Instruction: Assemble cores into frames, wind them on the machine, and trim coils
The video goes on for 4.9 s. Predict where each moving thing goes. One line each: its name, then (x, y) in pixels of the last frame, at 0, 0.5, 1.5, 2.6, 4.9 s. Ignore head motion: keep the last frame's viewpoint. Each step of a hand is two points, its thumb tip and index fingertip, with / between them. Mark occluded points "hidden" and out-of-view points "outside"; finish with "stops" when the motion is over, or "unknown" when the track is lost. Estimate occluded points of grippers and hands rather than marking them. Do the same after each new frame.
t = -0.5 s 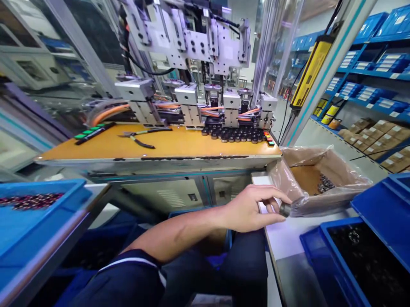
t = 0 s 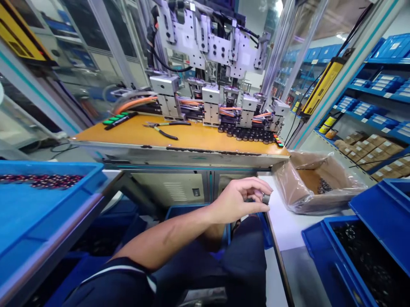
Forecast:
grey metal stator core: (266, 199) (293, 216) (321, 253) (317, 250) (297, 228)
black plastic frame: hidden (342, 249) (328, 257) (323, 254) (293, 226)
left hand: (270, 211)/(271, 198) (297, 230)/(302, 218) (328, 276)/(325, 245) (323, 273)/(319, 245) (305, 247)/(304, 226)

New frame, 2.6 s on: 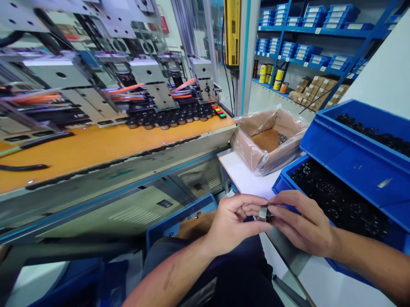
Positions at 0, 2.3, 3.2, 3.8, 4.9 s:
grey metal stator core: (263, 213) (242, 202) (256, 211) (256, 217) (264, 211)
black plastic frame: (269, 214) (237, 202) (252, 211) (252, 217) hidden
black plastic frame: hidden (336, 146) (263, 212) (262, 218) (265, 205)
left hand: (271, 233)/(267, 205) (251, 218)/(249, 196) (267, 228)/(263, 203) (269, 239)/(263, 210) (258, 216)/(266, 197)
right hand: (277, 220)/(267, 211) (344, 154)/(342, 150) (273, 216)/(263, 205) (271, 224)/(262, 213) (273, 217)/(267, 206)

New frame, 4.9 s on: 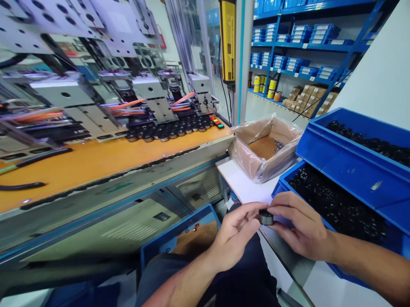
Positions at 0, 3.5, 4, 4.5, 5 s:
grey metal stator core: hidden (268, 135) (233, 201) (253, 230) (253, 220)
black plastic frame: hidden hidden hidden (261, 230) (261, 220)
left hand: (259, 224)/(266, 205) (269, 141)/(276, 135) (239, 213)/(239, 193) (266, 254)/(261, 221) (266, 238)/(258, 213)

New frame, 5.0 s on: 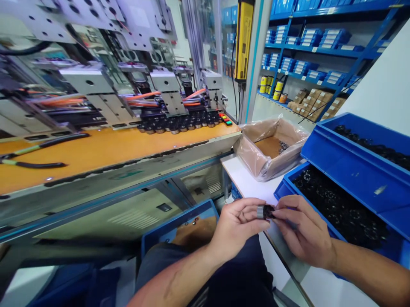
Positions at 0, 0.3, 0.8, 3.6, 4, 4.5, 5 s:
grey metal stator core: (260, 211) (262, 217) (260, 223) (255, 198) (269, 213) (265, 212) (269, 220)
black plastic frame: (268, 211) (267, 216) (266, 224) (250, 197) (265, 212) (261, 212) hidden
left hand: (272, 228)/(265, 205) (272, 235)/(266, 208) (269, 239)/(266, 213) (261, 211)/(258, 189) (277, 230)/(275, 205) (273, 228)/(271, 204) (281, 235)/(273, 208)
right hand: (280, 218)/(274, 215) (274, 224)/(269, 226) (275, 227)/(267, 220) (325, 181)/(321, 179) (282, 212)/(274, 210) (277, 220)/(272, 210) (278, 226)/(274, 216)

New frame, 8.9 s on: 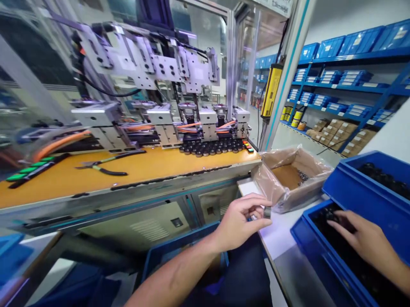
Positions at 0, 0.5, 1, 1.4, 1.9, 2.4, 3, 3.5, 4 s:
grey metal stator core: (267, 212) (264, 259) (282, 266) (281, 266) (281, 267) (280, 266) (281, 268) (281, 270) (280, 280)
black plastic frame: (331, 217) (284, 263) (289, 271) (288, 270) (289, 270) (287, 270) (289, 272) (288, 273) (285, 285)
left hand: (274, 223)/(275, 208) (272, 279)/(273, 253) (291, 295)/(289, 256) (291, 294)/(289, 256) (291, 294)/(288, 256) (290, 295)/(288, 256) (291, 298)/(290, 259) (290, 300)/(287, 259) outside/(290, 269)
right hand: (330, 224)/(333, 217) (287, 271)/(283, 258) (295, 275)/(290, 264) (293, 276)/(288, 263) (294, 276)/(288, 264) (293, 275)/(287, 262) (293, 278)/(289, 263) (294, 281)/(289, 267) (291, 291)/(286, 278)

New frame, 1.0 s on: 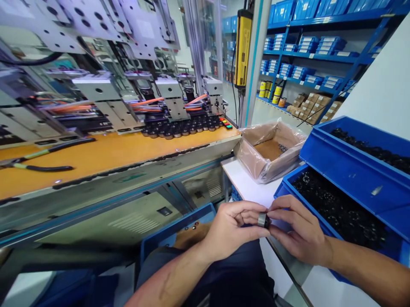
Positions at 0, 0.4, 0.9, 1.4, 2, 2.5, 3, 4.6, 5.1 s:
grey metal stator core: (262, 220) (261, 220) (261, 220) (260, 220) (261, 221) (260, 222) (260, 230) (238, 202) (226, 200)
black plastic frame: (268, 222) (267, 222) (267, 221) (266, 222) (267, 222) (266, 223) (265, 233) (234, 202) (222, 200)
left hand: (270, 239)/(267, 211) (269, 238)/(267, 211) (269, 238)/(266, 211) (269, 239)/(266, 211) (269, 241)/(268, 213) (268, 242)/(265, 213) (271, 249)/(269, 220) (248, 215)/(245, 197) (234, 213)/(233, 195)
right hand: (272, 224)/(267, 216) (271, 225)/(266, 215) (272, 225)/(266, 216) (272, 224)/(265, 215) (271, 227)/(267, 215) (271, 228)/(266, 218) (270, 236)/(266, 228) unknown

